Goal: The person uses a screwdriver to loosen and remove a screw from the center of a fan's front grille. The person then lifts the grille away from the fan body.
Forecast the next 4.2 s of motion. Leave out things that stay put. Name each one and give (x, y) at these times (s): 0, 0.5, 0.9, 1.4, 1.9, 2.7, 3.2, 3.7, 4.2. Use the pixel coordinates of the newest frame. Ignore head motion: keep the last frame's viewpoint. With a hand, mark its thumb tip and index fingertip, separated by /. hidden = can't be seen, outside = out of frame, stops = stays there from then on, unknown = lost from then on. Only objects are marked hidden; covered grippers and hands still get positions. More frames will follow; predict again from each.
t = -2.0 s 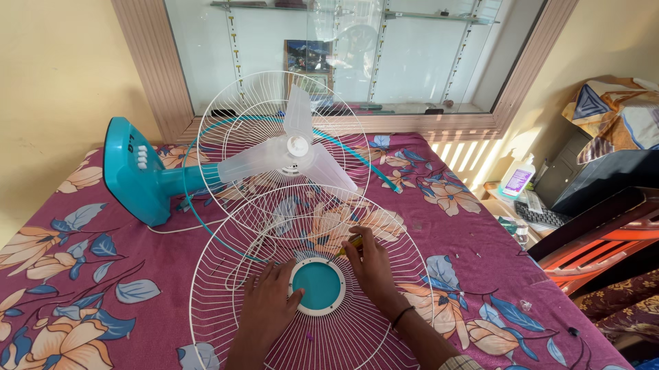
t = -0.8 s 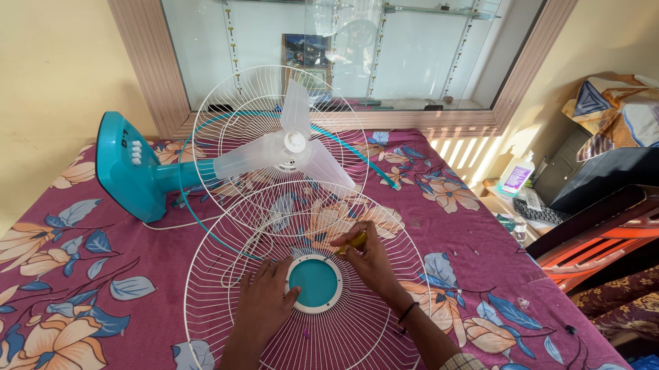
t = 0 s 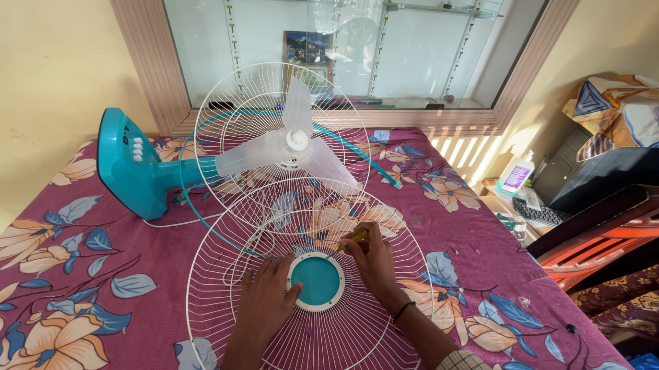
right hand: (345, 239)/(354, 230) (339, 242)/(349, 229) (335, 241)/(344, 233) (333, 244)/(342, 241) (340, 238)/(350, 231) (343, 240)/(339, 232) (340, 242)/(341, 230) (341, 240)/(346, 221) (336, 240)/(343, 229)

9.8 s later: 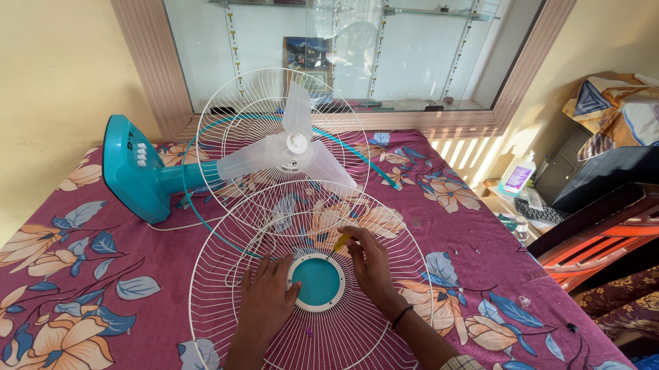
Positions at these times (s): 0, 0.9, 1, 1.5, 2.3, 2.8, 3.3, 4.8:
yellow-handled screwdriver: (340, 244) (342, 243) (341, 243) (342, 244) (342, 243) (342, 243) (355, 240) (342, 251)
right hand: (347, 241)/(342, 230) (347, 241)/(343, 224) (346, 242)/(342, 225) (347, 243)/(353, 231) (339, 247)/(343, 232) (344, 247)/(347, 229) (363, 240)/(371, 217) (345, 259)/(350, 249)

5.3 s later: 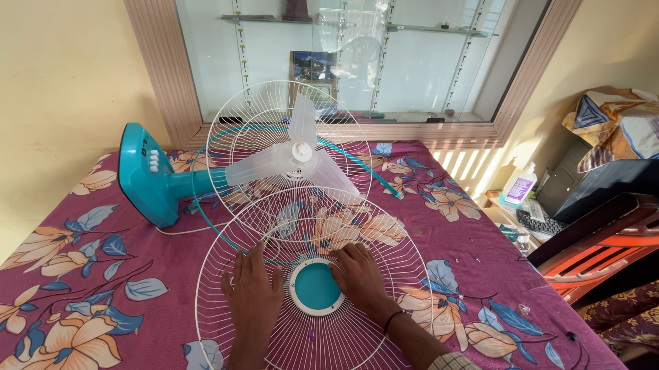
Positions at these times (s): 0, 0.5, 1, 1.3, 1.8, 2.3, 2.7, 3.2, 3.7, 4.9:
small metal screw: hidden hidden hidden hidden hidden (349, 254) (374, 274) (410, 286) (434, 288) (432, 266)
left hand: (280, 270)/(259, 244) (282, 269)/(261, 247) (283, 269)/(264, 249) (283, 270)/(264, 249) (288, 281)/(273, 261) (290, 282)/(275, 262) (296, 279)/(283, 260) (320, 286)/(309, 262) (315, 303)/(305, 271) (309, 300)/(297, 269)
right hand: (329, 268)/(332, 255) (329, 268)/(332, 265) (329, 267)/(332, 264) (330, 264)/(331, 261) (332, 259)/(332, 256) (349, 254)/(348, 253) (375, 278)/(375, 272) (412, 290)/(413, 284) (439, 295)/(439, 287) (438, 270)/(435, 265)

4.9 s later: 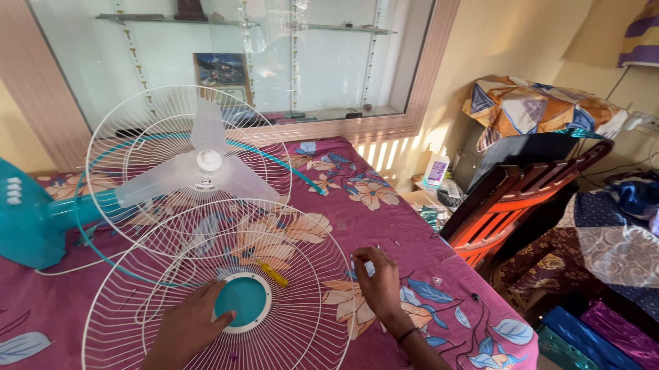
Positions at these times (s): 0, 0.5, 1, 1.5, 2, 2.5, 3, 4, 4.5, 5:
yellow-handled screwdriver: (270, 271) (270, 271) (269, 268) (265, 262) (228, 269) (234, 275) (229, 278) (227, 278) (223, 281) (222, 285)
left hand: (233, 314)/(219, 284) (226, 336)/(205, 285) (233, 340)/(205, 287) (224, 328)/(200, 281) (192, 290)/(176, 270) (187, 300)/(175, 282) (173, 294)/(171, 284) (174, 296)/(174, 288) stops
right hand: (359, 259)/(355, 255) (284, 287)/(285, 266) (275, 286)/(283, 271) (276, 260)/(279, 255) (235, 264)/(238, 259) (238, 270)/(241, 262) (235, 272)/(239, 265) (233, 271)/(233, 260) (228, 275)/(226, 259) (222, 284)/(224, 266)

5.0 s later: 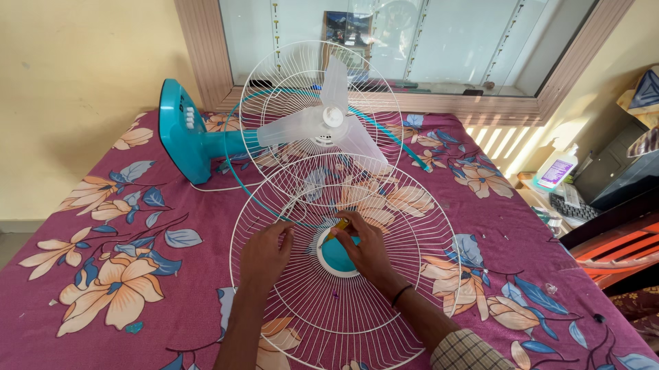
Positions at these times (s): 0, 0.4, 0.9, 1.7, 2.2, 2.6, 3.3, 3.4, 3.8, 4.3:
left hand: (292, 232)/(292, 225) (294, 233)/(294, 226) (309, 239)/(298, 217) (308, 237)/(296, 218) (306, 237)/(295, 221) (301, 232)/(294, 219) (300, 232)/(292, 218) (300, 231)/(292, 219) (302, 234)/(295, 219) (304, 235)/(295, 219)
right hand: (333, 231)/(336, 216) (331, 229)/(332, 210) (333, 226)/(336, 208) (332, 223)/(337, 197) (328, 227)/(338, 208) (328, 223)/(334, 208) (328, 226)/(330, 219) (326, 225)/(329, 219) (323, 230)/(321, 226) (320, 233)/(323, 221)

